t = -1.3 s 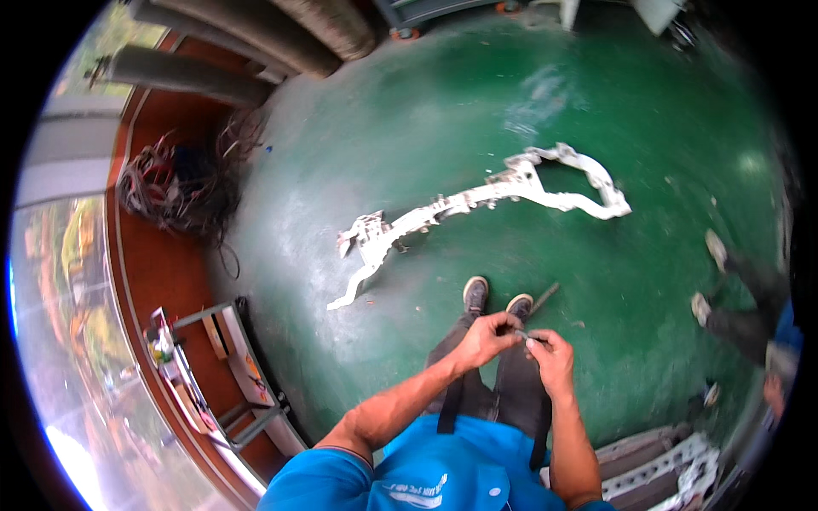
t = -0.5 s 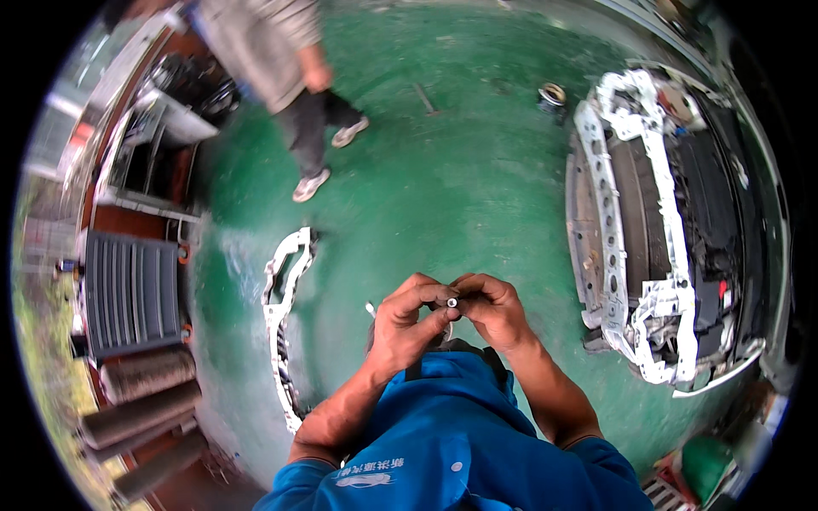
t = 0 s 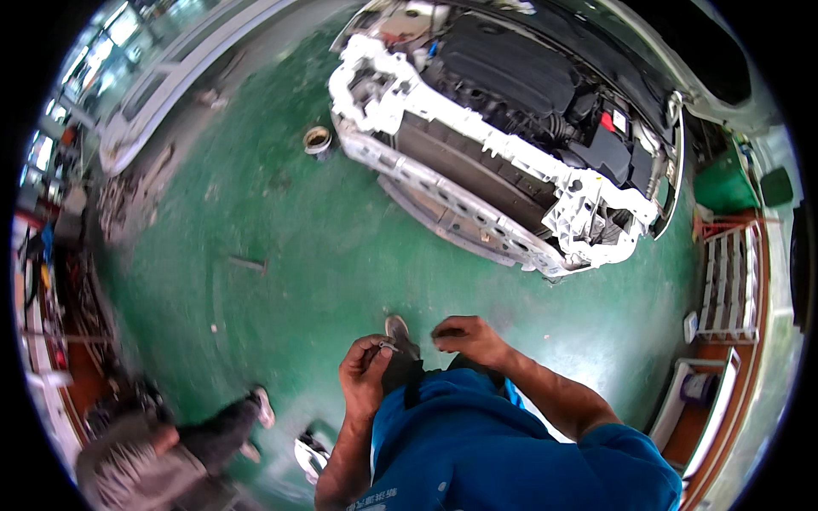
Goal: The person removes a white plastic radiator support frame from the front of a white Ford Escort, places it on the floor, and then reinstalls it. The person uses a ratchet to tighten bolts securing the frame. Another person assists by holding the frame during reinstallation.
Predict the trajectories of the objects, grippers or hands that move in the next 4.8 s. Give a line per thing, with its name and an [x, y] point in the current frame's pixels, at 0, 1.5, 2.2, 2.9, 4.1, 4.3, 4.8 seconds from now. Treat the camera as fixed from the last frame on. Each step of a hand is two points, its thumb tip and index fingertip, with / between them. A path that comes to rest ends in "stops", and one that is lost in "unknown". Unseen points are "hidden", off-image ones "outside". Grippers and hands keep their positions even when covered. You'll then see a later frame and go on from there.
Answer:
left hand: [388, 349]/[385, 341] [484, 123]/[488, 119] [469, 128]/[471, 132] [475, 129]/[481, 130] [476, 124]/[480, 130] [478, 124]/[481, 130] [483, 125]/[487, 132]
right hand: [441, 345]/[436, 339] [483, 129]/[488, 122] [495, 130]/[494, 126] [488, 133]/[486, 132] [501, 152]/[503, 142] [485, 165]/[488, 155] [454, 156]/[458, 146]

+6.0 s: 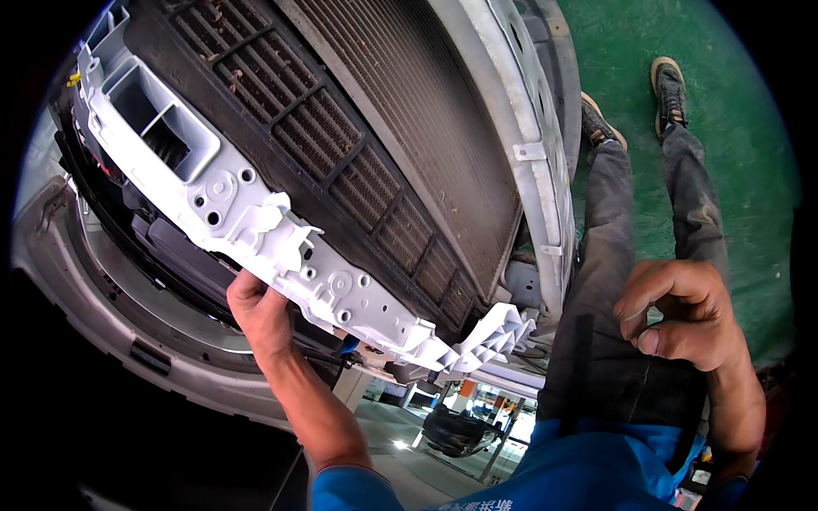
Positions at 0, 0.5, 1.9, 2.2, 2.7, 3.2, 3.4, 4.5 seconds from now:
left hand: [289, 271]/[280, 249] [286, 270]/[278, 250] [276, 279]/[272, 252] [282, 286]/[275, 254] [279, 280]/[277, 259] [284, 275]/[275, 248] [289, 272]/[286, 247] [293, 270]/[288, 236]
right hand: [643, 348]/[626, 314] [663, 319]/[650, 285] [659, 271]/[647, 245] [662, 266]/[650, 240] [665, 256]/[656, 231] [665, 248]/[654, 226] [663, 243]/[654, 222] [664, 231]/[654, 211]

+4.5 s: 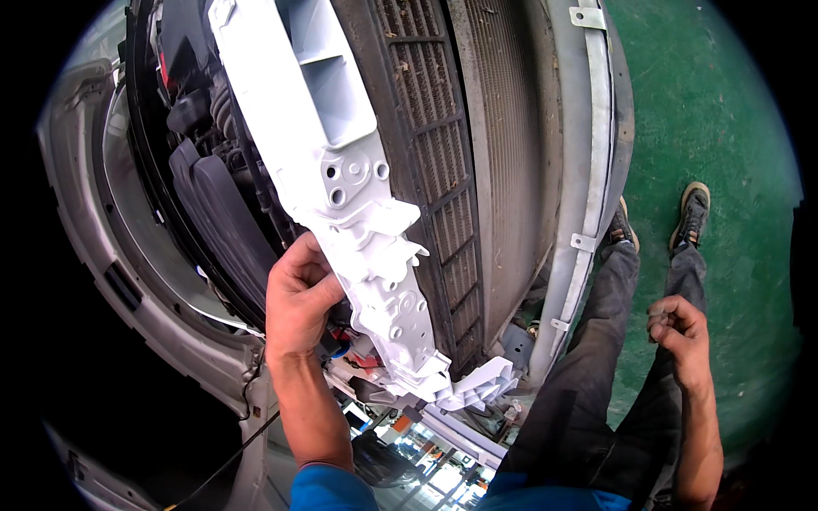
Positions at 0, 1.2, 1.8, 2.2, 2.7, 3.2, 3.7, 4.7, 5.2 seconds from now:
hood release cable with metal tip: hidden [291, 187] [291, 187] [275, 218] [273, 223] hidden hidden hidden hidden
left hand: [349, 269]/[351, 234] [365, 263]/[371, 243] [372, 302]/[374, 280] [379, 321]/[376, 294] [380, 317]/[383, 267] [388, 308]/[388, 265] [328, 303]/[325, 255] [363, 296]/[350, 232] [389, 285]/[381, 213]
right hand: [656, 333]/[654, 315] [690, 308]/[683, 291] [251, 198]/[225, 181] [296, 164]/[282, 151] [247, 162]/[221, 153] [560, 234]/[541, 197] [670, 293]/[665, 281] [620, 267]/[616, 259] [623, 240]/[619, 234]

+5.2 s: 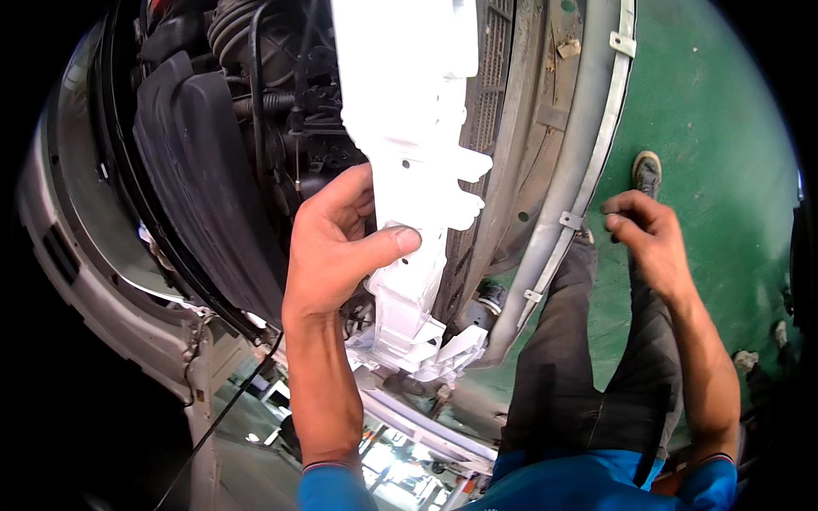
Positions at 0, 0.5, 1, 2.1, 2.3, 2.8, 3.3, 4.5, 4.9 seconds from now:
left hand: [420, 241]/[402, 167] [365, 230]/[370, 202] [413, 215]/[423, 209] [417, 229]/[433, 226] [398, 227]/[413, 215] [414, 229]/[425, 226] [424, 232]/[430, 235] [379, 284]/[385, 267] [387, 257]/[385, 235]
right hand: [610, 222]/[605, 217] [644, 157]/[632, 137] outside/[235, 17] outside/[308, 13] outside/[304, 12] outside/[301, 13] outside/[308, 10] outside outside

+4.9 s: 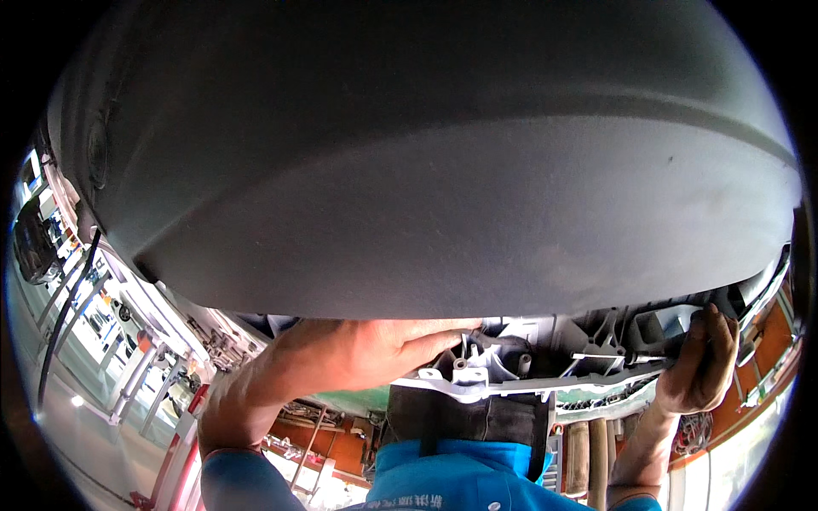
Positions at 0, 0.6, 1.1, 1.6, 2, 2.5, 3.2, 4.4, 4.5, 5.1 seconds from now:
black wiring harness: [489, 340] [504, 333] [501, 328] [513, 331] [518, 336] hidden hidden [499, 329] [500, 328] [479, 327]
left hand: [456, 333]/[471, 309] [443, 315]/[435, 293] [471, 322]/[463, 296] [449, 329]/[460, 295] [438, 324]/[432, 305] [450, 341]/[440, 326] [436, 343]/[432, 323] [428, 319]/[393, 306] [427, 315]/[394, 301] [425, 309]/[401, 288]

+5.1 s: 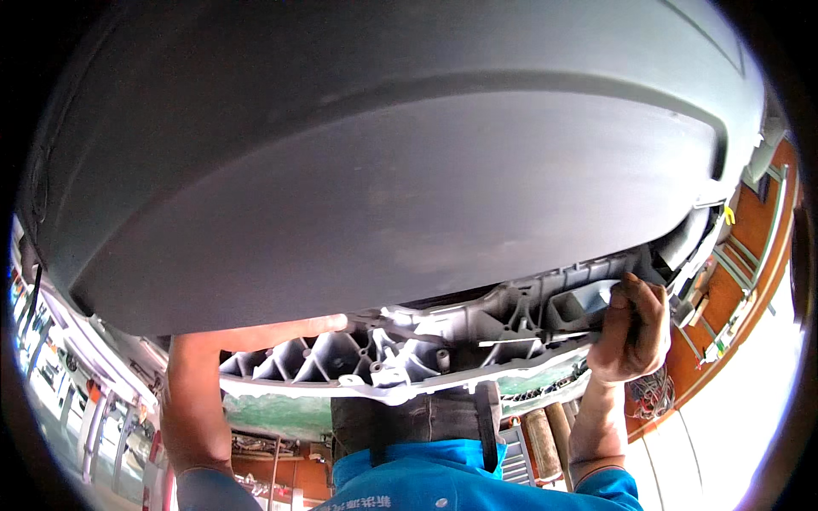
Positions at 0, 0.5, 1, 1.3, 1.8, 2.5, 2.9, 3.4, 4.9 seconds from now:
black wiring harness: [399, 331] [405, 328] [402, 331] [420, 320] [410, 342] [391, 336] [431, 331] [435, 333] hidden
left hand: [342, 319]/[319, 303] [350, 325]/[333, 304] [373, 326]/[386, 307] [374, 306]/[365, 285] [376, 348]/[386, 332] [343, 342]/[311, 321] [346, 314]/[323, 295] [360, 323]/[344, 295] unknown
right hand: [623, 297]/[631, 278] [630, 297]/[634, 277] [630, 297]/[634, 278] [633, 297]/[636, 279] [633, 299]/[635, 278] [636, 301]/[639, 280] stops

